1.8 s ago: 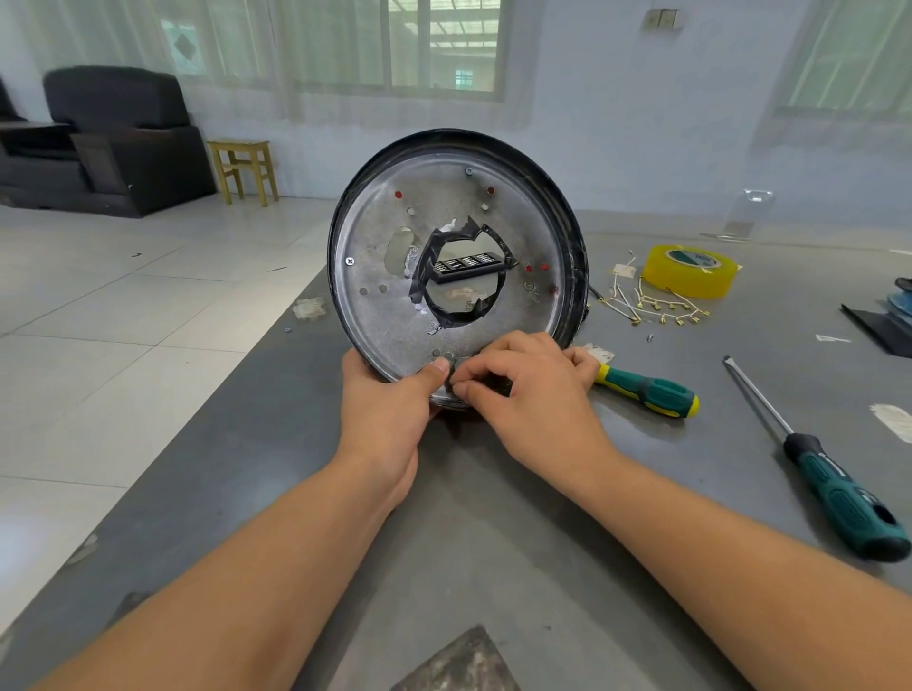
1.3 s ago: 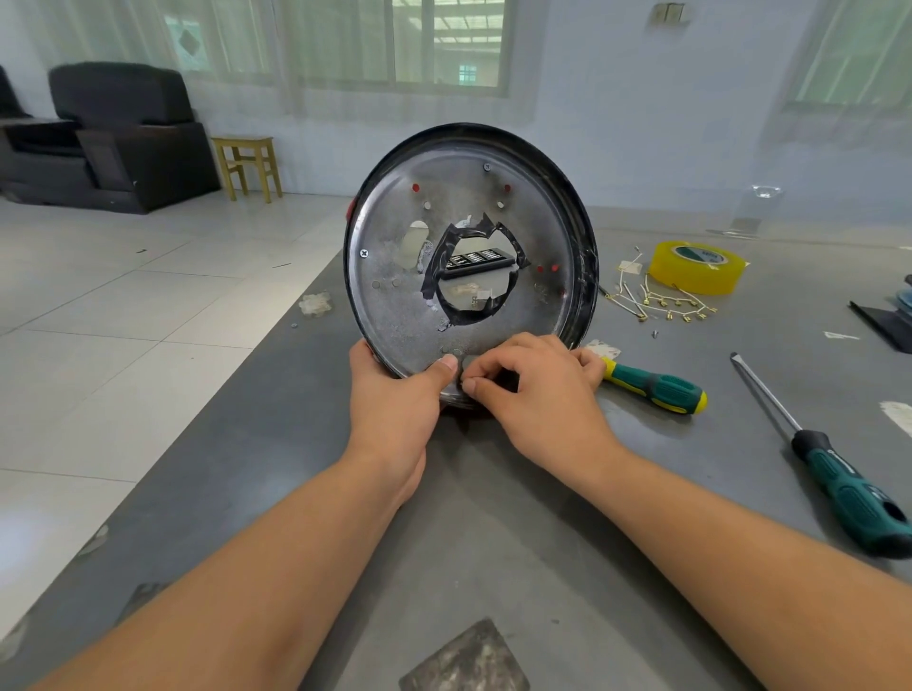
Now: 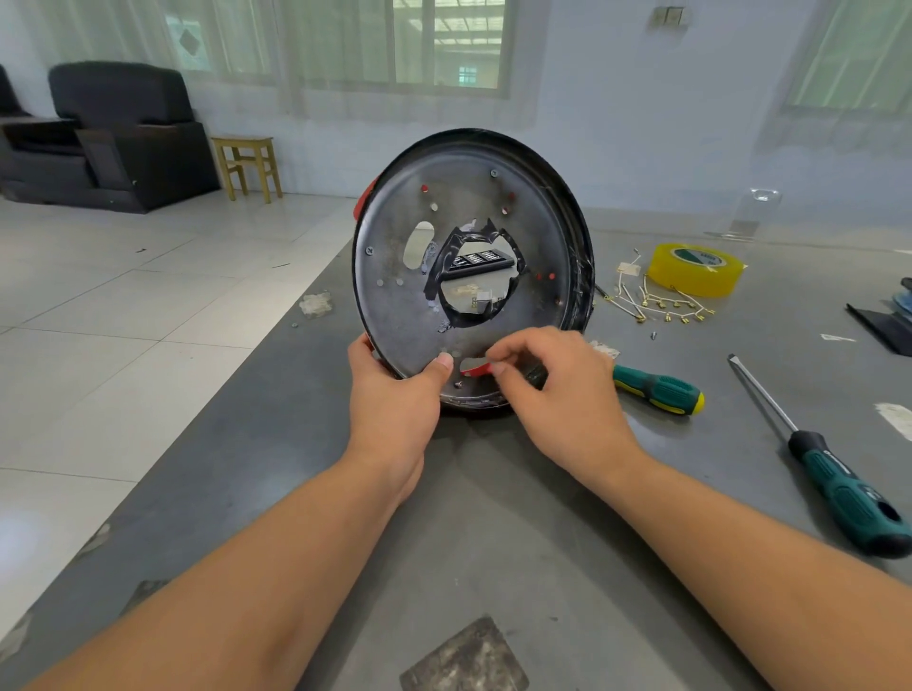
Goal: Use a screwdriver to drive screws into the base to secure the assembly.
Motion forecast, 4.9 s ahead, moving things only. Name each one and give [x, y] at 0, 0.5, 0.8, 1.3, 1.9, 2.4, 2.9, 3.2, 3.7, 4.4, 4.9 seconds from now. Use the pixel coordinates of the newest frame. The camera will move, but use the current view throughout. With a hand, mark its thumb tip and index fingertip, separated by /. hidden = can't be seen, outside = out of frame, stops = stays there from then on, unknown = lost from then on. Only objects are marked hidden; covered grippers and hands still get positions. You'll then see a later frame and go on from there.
round red and black metal base: [473, 271] [388, 252] [374, 246] [383, 246] [393, 246] [412, 252] [416, 245] [396, 240] [401, 239] stops
green and yellow screwdriver: [641, 385] [593, 367] [584, 322] [510, 390] [507, 393] [487, 414] [514, 418] [506, 428] [476, 415] [512, 418] [510, 421]
small silver screw: [459, 383] [404, 363] stops
left hand: [447, 357]/[400, 330] [389, 337]/[341, 323] [376, 331]/[335, 321] [378, 331]/[336, 317] [380, 332]/[339, 320] [388, 330]/[334, 302] [391, 331]/[336, 309] stops
right hand: [497, 364]/[491, 355] [598, 368]/[600, 361] [579, 328]/[581, 308] [506, 391]/[492, 378] [500, 395]/[486, 382] [485, 392]/[476, 407] [493, 392]/[470, 411] [481, 389]/[474, 413] [473, 390]/[485, 417] [484, 386]/[471, 410] [470, 403]/[482, 418]

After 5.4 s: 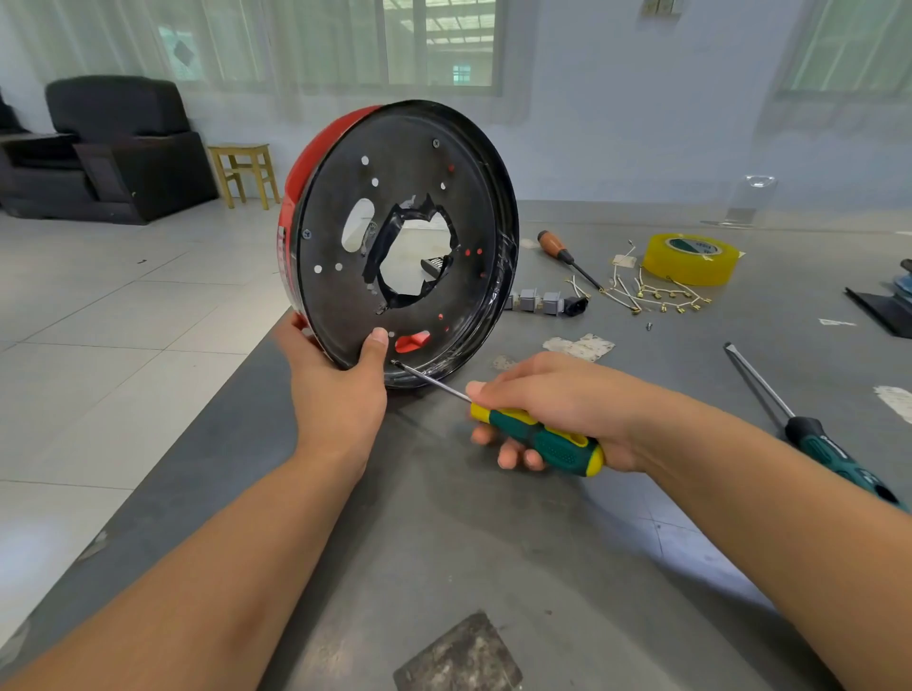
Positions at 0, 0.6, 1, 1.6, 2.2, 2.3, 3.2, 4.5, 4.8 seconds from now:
round red and black metal base: [399, 244] [404, 252] [403, 252] [401, 251] [399, 251] [392, 250] [365, 248] [336, 247] [330, 248]
green and yellow screwdriver: [503, 420] [499, 419] [499, 418] [504, 413] [495, 400] [492, 394] [490, 375] [473, 354] [468, 354]
small silver screw: [398, 363] [394, 363] [394, 364] [395, 363] [391, 365] [388, 364] [373, 361] hidden hidden
left hand: [380, 329]/[323, 311] [377, 333]/[324, 311] [379, 333]/[324, 310] [379, 331]/[323, 310] [377, 332]/[323, 312] [375, 332]/[325, 315] [362, 329]/[306, 317] [338, 334]/[285, 333] [335, 334]/[283, 334]
right hand: [463, 391]/[479, 417] [460, 432]/[487, 430] [464, 430]/[488, 435] [467, 419]/[496, 420] [467, 416]/[516, 403] [465, 403]/[518, 385] [528, 337]/[493, 343] [529, 308]/[524, 361] [509, 355]/[530, 335]

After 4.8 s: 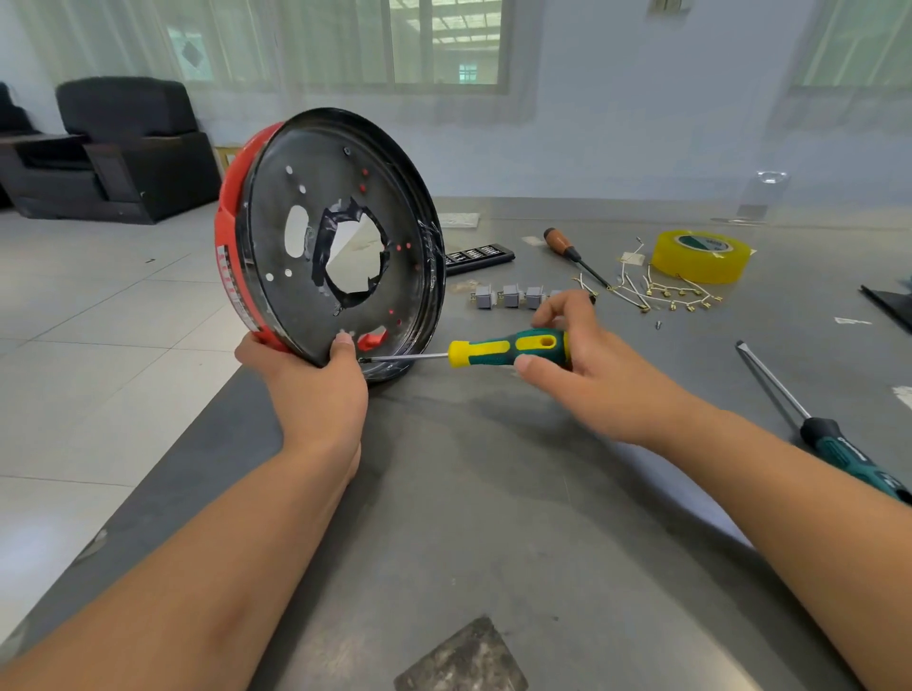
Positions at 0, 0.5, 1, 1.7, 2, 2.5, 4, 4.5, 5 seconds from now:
round red and black metal base: [333, 244] [336, 245] [343, 245] [355, 247] [360, 245] [352, 246] [379, 245] [432, 268] [460, 246]
green and yellow screwdriver: [473, 352] [476, 350] [477, 369] [483, 372] [484, 383] [471, 388] [562, 359] stops
small silver screw: hidden hidden hidden hidden hidden hidden [390, 361] [391, 378] [368, 320]
left hand: [339, 332]/[286, 331] [341, 336]/[288, 333] [346, 335]/[294, 326] [358, 339]/[307, 322] [359, 337]/[311, 324] [359, 340]/[308, 324] [346, 317]/[325, 310] [302, 281]/[359, 286] [318, 281]/[361, 285]
right hand: [515, 353]/[536, 333] [515, 333]/[539, 337] [521, 326]/[529, 397] [497, 340]/[518, 382] [486, 392]/[501, 380] [467, 380]/[488, 416] [588, 337]/[544, 306] [595, 290]/[572, 258] [559, 321]/[541, 304]

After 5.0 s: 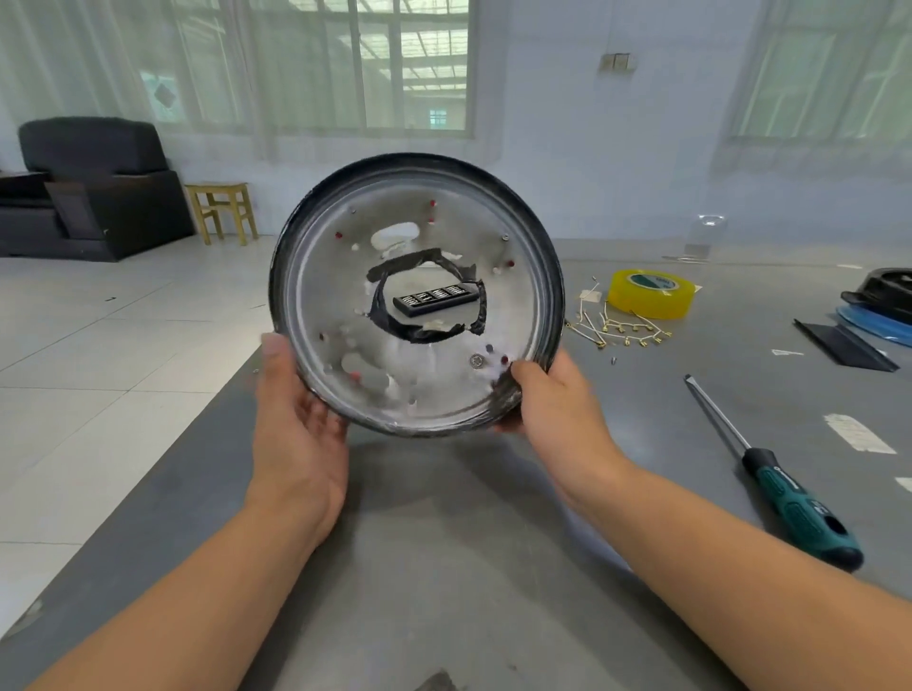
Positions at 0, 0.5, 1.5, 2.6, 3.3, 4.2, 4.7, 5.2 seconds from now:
round red and black metal base: [418, 295] [394, 293] [382, 290] [389, 295] [403, 294] [424, 292] [411, 293] [387, 293]
small silver screw: [328, 368] [285, 330] [281, 319] [286, 313] [299, 305] [316, 303] [304, 305] [288, 310]
small silver screw: [613, 360] [613, 360] hidden [421, 393] [421, 406] [423, 411] [421, 411] [409, 404]
left hand: [276, 333]/[322, 332] [404, 394]/[392, 374] [386, 386]/[374, 365] [388, 380]/[371, 354] [393, 382]/[373, 358] [399, 408]/[378, 360] [396, 403]/[374, 365] [383, 393]/[352, 362]
right hand: [515, 363]/[498, 347] [460, 373]/[448, 377] [623, 360]/[617, 359] [430, 390]/[427, 383] [427, 398]/[425, 399] [423, 406]/[432, 402] [426, 407]/[426, 396] [498, 358]/[493, 337]

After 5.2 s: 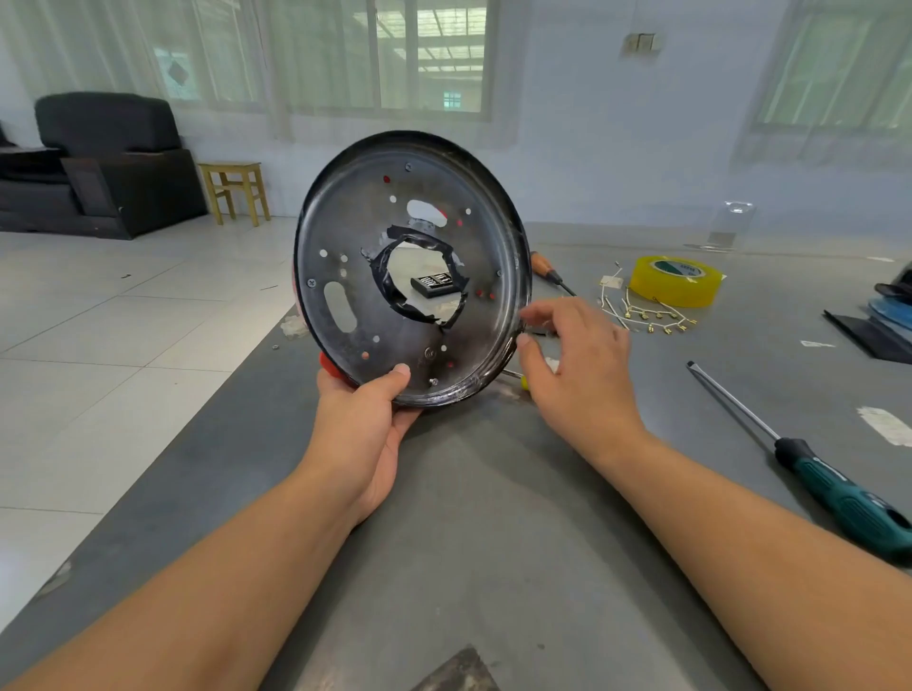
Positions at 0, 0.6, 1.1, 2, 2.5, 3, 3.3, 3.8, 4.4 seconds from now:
round red and black metal base: [412, 269] [385, 270] [342, 264] [313, 259] [333, 253] [346, 261] [348, 263] [355, 268] [353, 268]
green and yellow screwdriver: [524, 382] [543, 376] [480, 381] [470, 401] [471, 400] [466, 406] [465, 403] [474, 399] [481, 380]
small silver screw: [312, 284] [285, 284] [242, 290] [215, 300] [235, 283] hidden hidden hidden hidden
small silver screw: [433, 382] [407, 378] [380, 368] [368, 363] [368, 364] [371, 370] stops
left hand: [406, 371]/[374, 339] [382, 365]/[348, 334] [353, 365]/[317, 331] [342, 365]/[299, 336] [345, 359]/[298, 327] [346, 358]/[301, 330] stops
right hand: [524, 338]/[520, 317] [541, 379]/[549, 371] [488, 388]/[478, 366] [477, 403]/[465, 385] [472, 405]/[464, 380] [477, 427]/[478, 398] [479, 399]/[498, 413] [485, 397]/[505, 410] [499, 376]/[513, 358]

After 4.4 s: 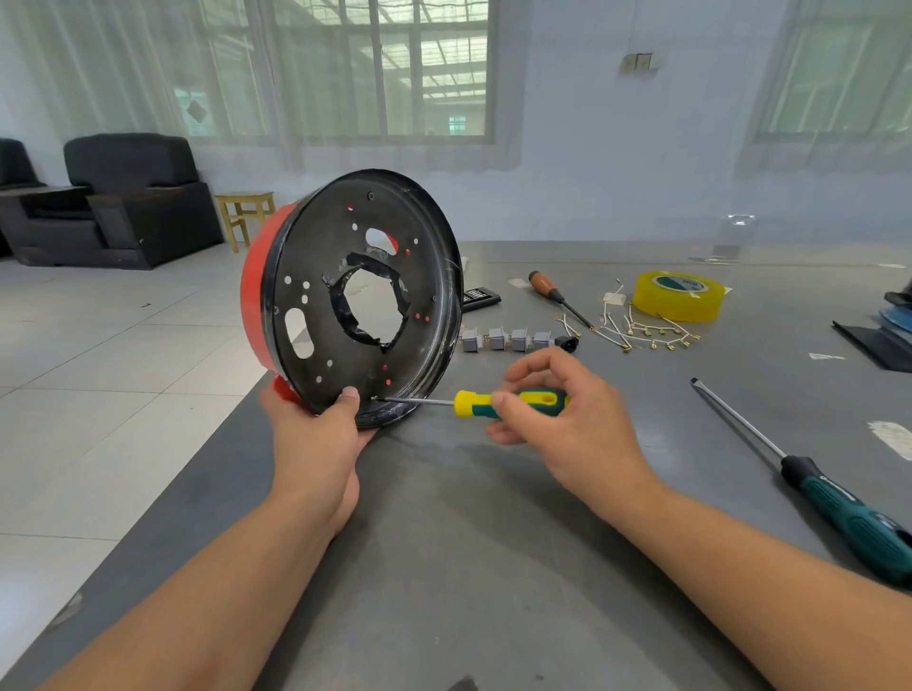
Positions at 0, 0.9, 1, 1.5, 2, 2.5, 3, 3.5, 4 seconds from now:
green and yellow screwdriver: [477, 405] [484, 390] [488, 387] [490, 385] [492, 380] [492, 385] stops
left hand: [351, 389]/[309, 362] [369, 366]/[324, 356] [377, 368]/[330, 355] [404, 411]/[351, 343] [396, 412]/[363, 358] [395, 411]/[352, 353] [396, 410]/[350, 348] [395, 412]/[360, 358] [396, 413]/[358, 361]
right hand: [496, 399]/[509, 381] [543, 371]/[537, 368] [544, 355]/[540, 379] [547, 361]/[543, 379] [546, 359]/[533, 347] [550, 356]/[535, 371] [548, 351]/[539, 388] [546, 347]/[545, 396] [541, 361]/[545, 380]

